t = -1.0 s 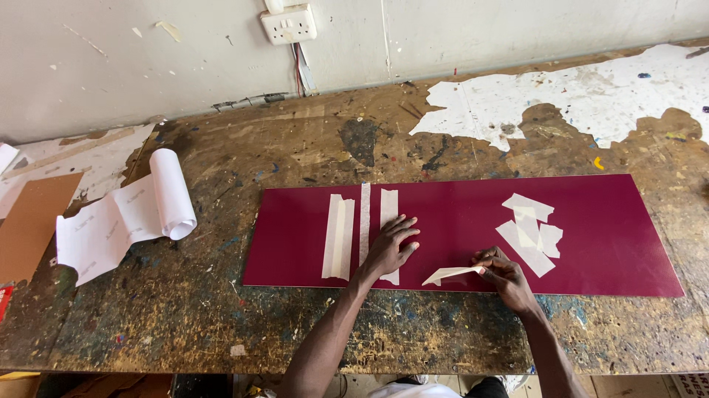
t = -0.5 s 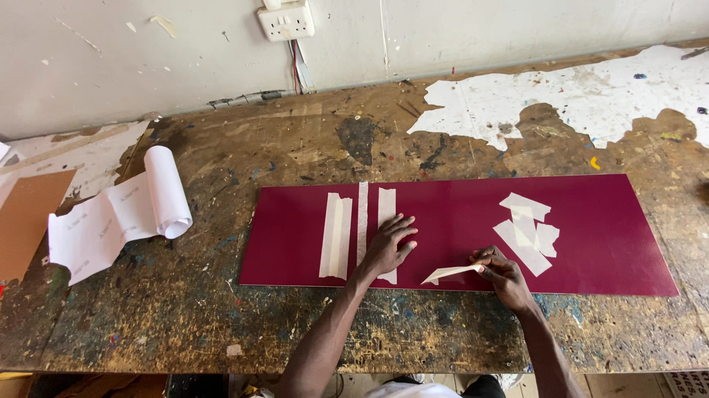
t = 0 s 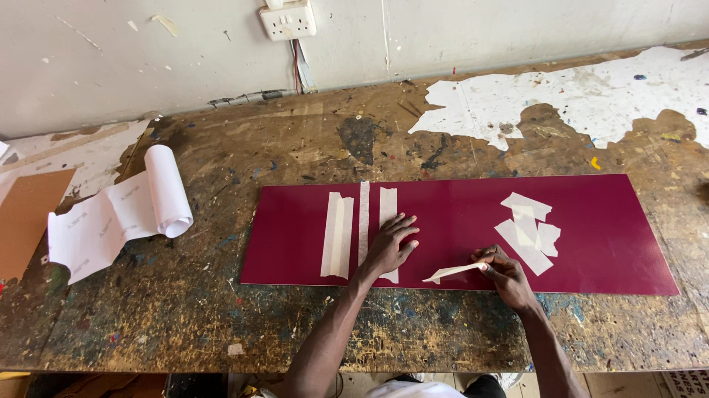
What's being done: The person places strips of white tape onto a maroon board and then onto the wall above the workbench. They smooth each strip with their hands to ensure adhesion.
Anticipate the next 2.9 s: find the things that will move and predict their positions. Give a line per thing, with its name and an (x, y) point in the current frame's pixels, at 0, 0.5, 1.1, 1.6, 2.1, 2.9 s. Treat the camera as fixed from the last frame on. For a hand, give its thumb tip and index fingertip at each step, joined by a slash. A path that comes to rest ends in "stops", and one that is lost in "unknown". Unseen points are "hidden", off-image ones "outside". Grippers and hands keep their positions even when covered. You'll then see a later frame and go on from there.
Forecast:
strip of white masking tape: (454, 270) (457, 270) (462, 270) (493, 259) (480, 254) (476, 250)
left hand: (416, 243)/(419, 232) (418, 244)/(419, 231) (419, 244)/(420, 232) (436, 248)/(433, 236) (476, 261)/(469, 246) (458, 253)/(459, 245)
right hand: (476, 266)/(470, 267) (478, 265)/(473, 267) (486, 259)/(481, 261) (493, 257)/(493, 254) (477, 260)/(497, 248) (480, 248)/(499, 241)

